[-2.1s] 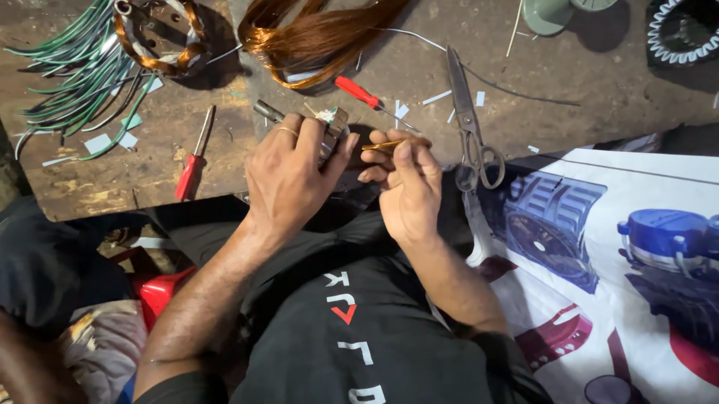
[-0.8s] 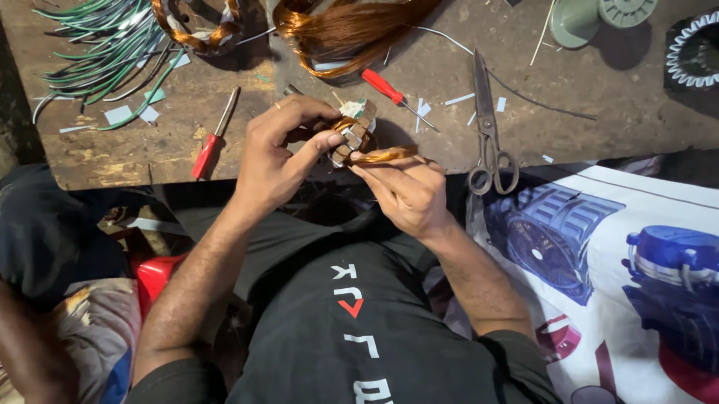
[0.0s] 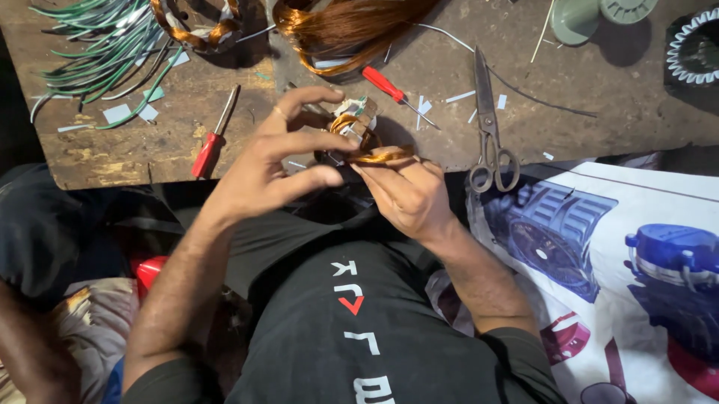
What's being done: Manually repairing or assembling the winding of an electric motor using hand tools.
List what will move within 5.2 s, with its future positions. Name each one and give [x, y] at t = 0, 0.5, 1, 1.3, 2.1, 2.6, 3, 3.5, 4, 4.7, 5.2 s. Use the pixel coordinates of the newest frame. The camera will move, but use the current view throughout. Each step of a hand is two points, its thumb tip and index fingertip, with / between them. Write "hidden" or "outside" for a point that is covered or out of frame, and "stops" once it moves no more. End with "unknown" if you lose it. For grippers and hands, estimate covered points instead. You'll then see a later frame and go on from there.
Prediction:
small copper wire coil: [380, 156] [372, 135] [366, 126] [363, 125] [357, 120] [355, 112] [350, 116] [355, 111] stops
left hand: [339, 182]/[349, 148] [339, 160]/[340, 141] [333, 153]/[336, 136] [327, 149]/[329, 133] [335, 132]/[314, 126] [333, 134]/[322, 112] [325, 123]/[328, 114] [331, 129]/[331, 111] [328, 121]/[335, 101] [330, 121]/[323, 114] [329, 120]/[332, 106]
right hand: [362, 169]/[358, 158] [354, 162]/[359, 155] [357, 161]/[359, 153] [357, 163]/[359, 155] [358, 167]/[353, 154] [357, 168]/[349, 152] [362, 165]/[347, 154] [363, 167]/[346, 154] [358, 155]/[362, 143] stops

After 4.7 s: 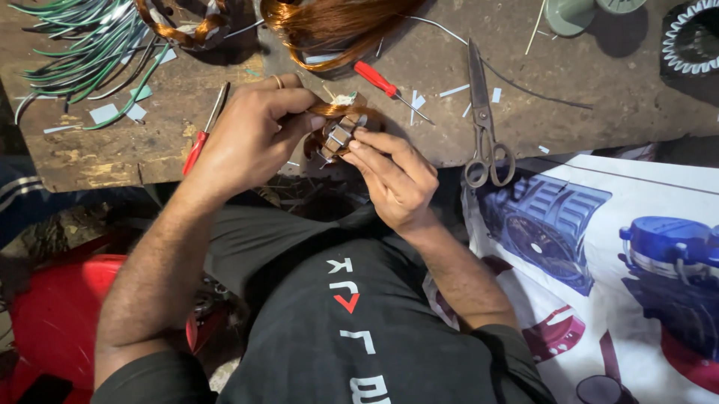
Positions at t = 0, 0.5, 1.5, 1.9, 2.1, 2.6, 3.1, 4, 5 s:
small copper wire coil: [346, 111] [344, 108] [355, 104] [356, 104] [354, 106] [357, 114] [364, 142] [352, 163] [350, 165]
left hand: [322, 120]/[314, 113] [321, 119]/[323, 105] [326, 122]/[325, 105] [323, 120]/[321, 116] [321, 117]/[324, 110] [323, 119]/[320, 106] [322, 115]/[332, 105] stops
right hand: [347, 154]/[354, 140] [348, 153]/[357, 139] [356, 153]/[366, 136] [363, 154]/[376, 131] [360, 171]/[373, 138] [363, 141]/[390, 76] [395, 149]/[410, 125] [358, 143]/[360, 127] [357, 140]/[362, 126]

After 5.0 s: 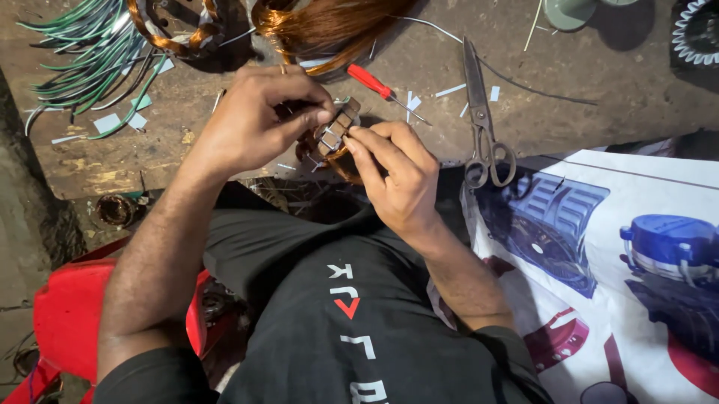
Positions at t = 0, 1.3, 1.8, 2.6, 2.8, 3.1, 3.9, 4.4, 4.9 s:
small copper wire coil: [346, 166] [347, 170] [353, 177] [351, 182] [354, 184] [354, 180] stops
left hand: [328, 115]/[325, 105] [329, 119]/[328, 115] [330, 125]/[327, 115] [319, 145]/[325, 115] [316, 138]/[325, 114] [319, 142]/[326, 114] [317, 133]/[326, 112] [334, 157]/[320, 118] [336, 160]/[330, 114]
right hand: [352, 140]/[357, 126] [357, 147]/[356, 130] [372, 163]/[370, 148] [344, 164]/[334, 151] [342, 166]/[338, 150] [337, 164]/[339, 149] [347, 162]/[342, 149] [347, 154]/[344, 137] [358, 145]/[359, 133]

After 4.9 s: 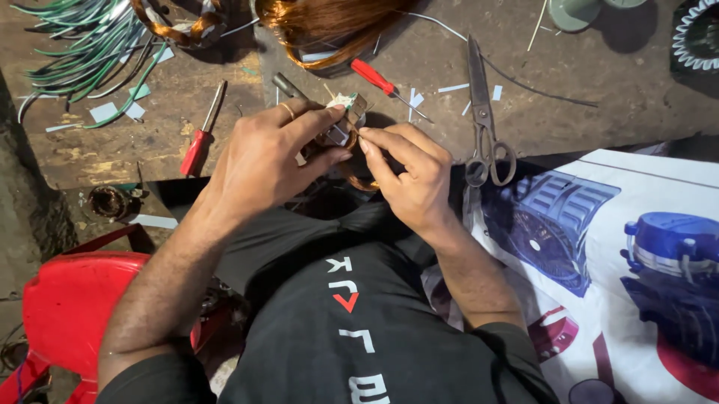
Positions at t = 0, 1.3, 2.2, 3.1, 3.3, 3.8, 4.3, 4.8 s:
small copper wire coil: [358, 174] [360, 175] [370, 169] [379, 145] [381, 135] [358, 146] [358, 143] [356, 139]
left hand: [344, 155]/[339, 108] [351, 154]/[335, 107] [366, 142]/[336, 120] [360, 125]/[331, 121] [359, 125]/[331, 117] [336, 123]/[333, 118] [352, 178]/[350, 143] [344, 159]/[346, 139]
right hand: [366, 141]/[367, 129] [370, 144]/[365, 127] [400, 179]/[380, 174] [404, 187]/[381, 143] [402, 167]/[392, 126] [370, 168]/[361, 160] [358, 172]/[353, 160] [355, 163]/[355, 153]

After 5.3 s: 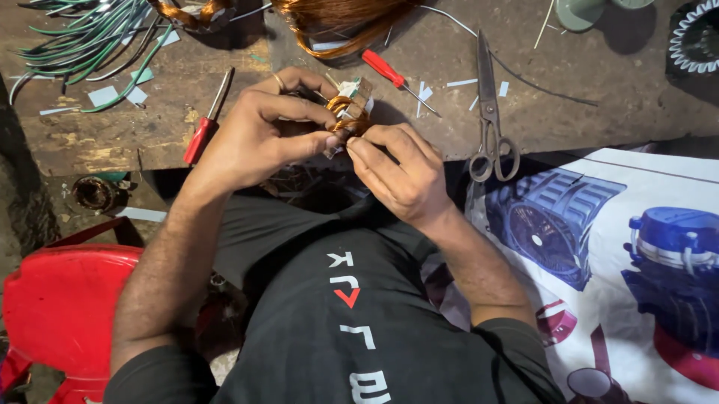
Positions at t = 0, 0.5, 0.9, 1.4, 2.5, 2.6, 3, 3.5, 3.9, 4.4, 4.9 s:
small copper wire coil: [351, 126] [350, 123] [351, 119] [346, 112] [344, 107] [344, 107] [352, 119] [353, 123] [358, 120] [359, 128] [356, 139]
left hand: [331, 147]/[337, 123] [336, 146]/[340, 124] [332, 140]/[337, 120] [331, 131]/[331, 113] [329, 123]/[328, 94] [327, 121]/[329, 96] [333, 128]/[341, 87] [337, 127]/[347, 99] [335, 121]/[347, 98] [339, 118]/[348, 99] [335, 112]/[338, 100]
right hand: [354, 149]/[353, 137] [356, 146]/[357, 136] [354, 146]/[351, 135] [354, 146]/[354, 136] [354, 151]/[347, 140] [357, 154]/[349, 141] [372, 139]/[383, 126] [367, 131]/[370, 109] [371, 127]/[376, 103] [368, 126]/[373, 111] [366, 125]/[371, 110]

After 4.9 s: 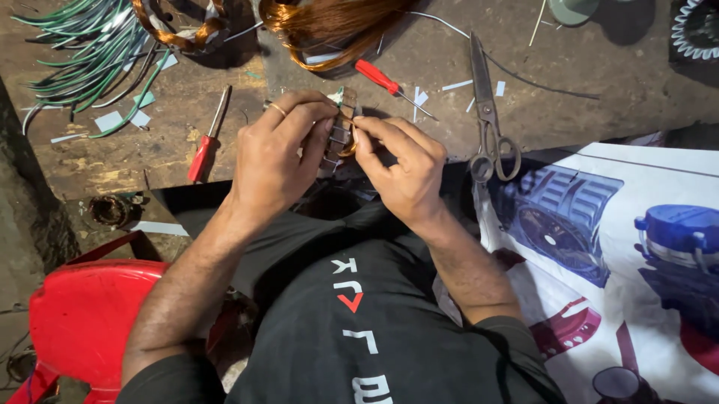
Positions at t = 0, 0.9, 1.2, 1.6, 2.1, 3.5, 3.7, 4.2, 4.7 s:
small copper wire coil: [349, 146] [343, 146] [346, 146] [347, 145] [346, 146] [336, 149] [336, 149] [341, 144] [333, 153]
left hand: [327, 121]/[329, 110] [316, 117]/[310, 111] [322, 121]/[318, 112] [322, 116]/[318, 106] [322, 116]/[314, 111] [321, 109]/[323, 110] stops
right hand: [358, 132]/[361, 117] [351, 126]/[351, 113] [354, 127]/[358, 114] [355, 126]/[355, 112] [352, 129]/[353, 114] [363, 150]/[341, 128] [358, 156]/[338, 131] [363, 153]/[356, 132] [343, 161]/[335, 141]

